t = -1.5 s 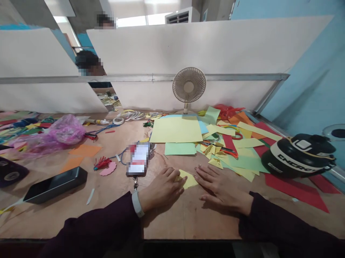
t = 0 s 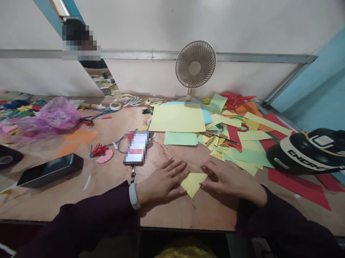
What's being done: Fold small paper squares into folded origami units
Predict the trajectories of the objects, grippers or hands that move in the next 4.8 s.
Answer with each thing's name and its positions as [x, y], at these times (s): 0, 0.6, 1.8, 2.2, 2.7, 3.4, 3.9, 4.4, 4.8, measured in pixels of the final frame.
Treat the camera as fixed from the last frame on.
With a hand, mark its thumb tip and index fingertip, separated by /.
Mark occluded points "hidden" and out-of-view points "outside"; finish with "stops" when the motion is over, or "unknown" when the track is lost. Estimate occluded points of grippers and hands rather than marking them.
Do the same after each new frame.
folded yellow origami paper: [193, 183] [185, 173] [184, 171] [191, 170] stops
left hand: [185, 195]/[190, 173] [184, 183]/[182, 176] [183, 182]/[184, 177] [188, 202]/[192, 179] [190, 219]/[193, 180] stops
right hand: [203, 183]/[207, 175] [195, 181]/[200, 183] [195, 178]/[192, 179] [197, 169]/[201, 172] [196, 168]/[202, 171] [195, 165]/[199, 168] [200, 177]/[197, 176] [196, 168]/[198, 170] [196, 165]/[200, 169]

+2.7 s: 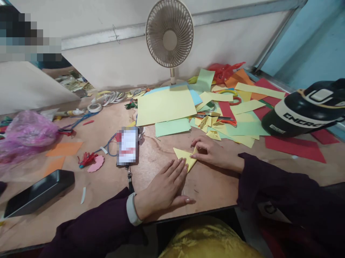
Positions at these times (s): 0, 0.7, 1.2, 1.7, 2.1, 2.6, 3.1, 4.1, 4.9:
right hand: [192, 155]/[198, 156] [190, 151]/[195, 154] [197, 163]/[195, 162] [192, 154]/[195, 155] [192, 151]/[197, 154] [191, 153]/[200, 155] [191, 153]/[200, 155] [191, 152]/[198, 153] [194, 152]/[186, 139]

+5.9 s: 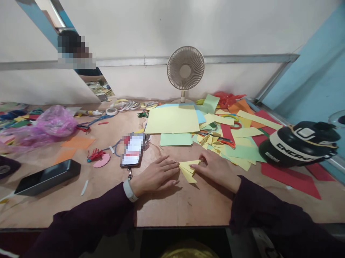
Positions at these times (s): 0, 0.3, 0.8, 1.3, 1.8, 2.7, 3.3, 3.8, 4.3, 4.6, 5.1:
folded yellow origami paper: [188, 170] [186, 171] [184, 174] [183, 173] [183, 173] [184, 174] [181, 170] [187, 194] stops
left hand: [177, 183]/[183, 172] [181, 189]/[186, 172] [181, 195]/[187, 171] [180, 193]/[186, 172] [181, 191]/[186, 171] [181, 190]/[185, 172] [182, 175]/[179, 164] [185, 197]/[183, 191] [185, 196]/[187, 193] stops
right hand: [194, 162]/[202, 162] [191, 169]/[199, 169] [192, 173]/[194, 177] [194, 177]/[189, 177] [193, 180]/[187, 179] [192, 173]/[191, 173] [191, 170]/[193, 173] [185, 177]/[181, 175] [185, 179]/[183, 177] stops

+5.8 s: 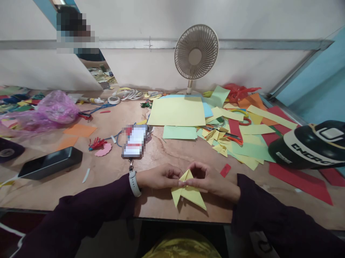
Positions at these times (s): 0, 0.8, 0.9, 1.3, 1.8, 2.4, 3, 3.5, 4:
folded yellow origami paper: [188, 189] [187, 188] [192, 182] [192, 174] [186, 161] [184, 160] [183, 165] stops
left hand: [187, 186]/[184, 189] [189, 185]/[185, 191] [187, 184]/[183, 194] [179, 173]/[183, 172] [180, 170]/[182, 167] [180, 171]/[183, 155] [182, 175]/[186, 157] [181, 175]/[186, 159] [181, 174]/[184, 160]
right hand: [185, 182]/[188, 175] [187, 170]/[189, 175] [191, 163]/[194, 169] [190, 158]/[194, 164] [177, 148]/[178, 150] [191, 157]/[194, 161] [192, 169]/[187, 168] [192, 171]/[185, 170] [192, 171]/[185, 171]

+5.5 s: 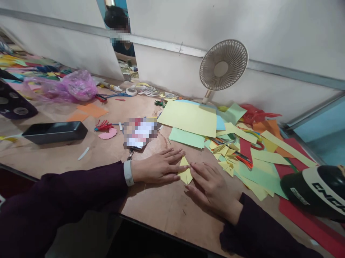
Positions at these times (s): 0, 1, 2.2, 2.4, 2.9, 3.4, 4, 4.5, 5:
left hand: [179, 180]/[189, 169] [178, 178]/[187, 171] [178, 179]/[189, 169] [179, 182]/[188, 169] [181, 171]/[179, 169] [179, 166]/[182, 168] [177, 173]/[179, 174] [177, 176]/[180, 176] [175, 180]/[177, 181]
right hand: [190, 183]/[188, 171] [182, 170]/[182, 157] [203, 191]/[196, 181] [192, 173]/[195, 172] [185, 171]/[189, 170] [192, 175]/[185, 173] [184, 181]/[183, 181] [185, 171]/[185, 175] [184, 171]/[187, 174]

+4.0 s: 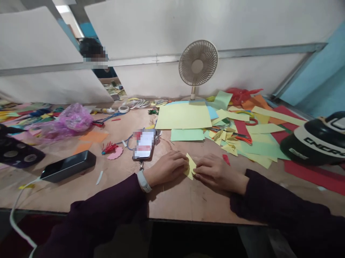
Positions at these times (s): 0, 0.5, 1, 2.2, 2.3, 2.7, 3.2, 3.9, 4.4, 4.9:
folded yellow origami paper: [190, 166] [190, 165] [190, 163] [191, 162] [191, 163] [194, 163] [197, 162] [196, 167] stops
left hand: [188, 168]/[190, 168] [188, 170]/[191, 170] [188, 175]/[190, 175] [188, 176]/[193, 175] [188, 177]/[193, 175] [187, 174]/[194, 174] [193, 168]/[191, 165] [194, 172]/[196, 167] [201, 179]/[195, 169] [203, 179]/[195, 167]
right hand: [196, 173]/[195, 173] [194, 164]/[195, 167] [193, 165]/[197, 167] [193, 171]/[203, 169] [193, 170]/[203, 169] [201, 171]/[210, 170] [201, 161]/[209, 166] [199, 159]/[197, 155] [199, 159]/[199, 157] [201, 160]/[200, 161]

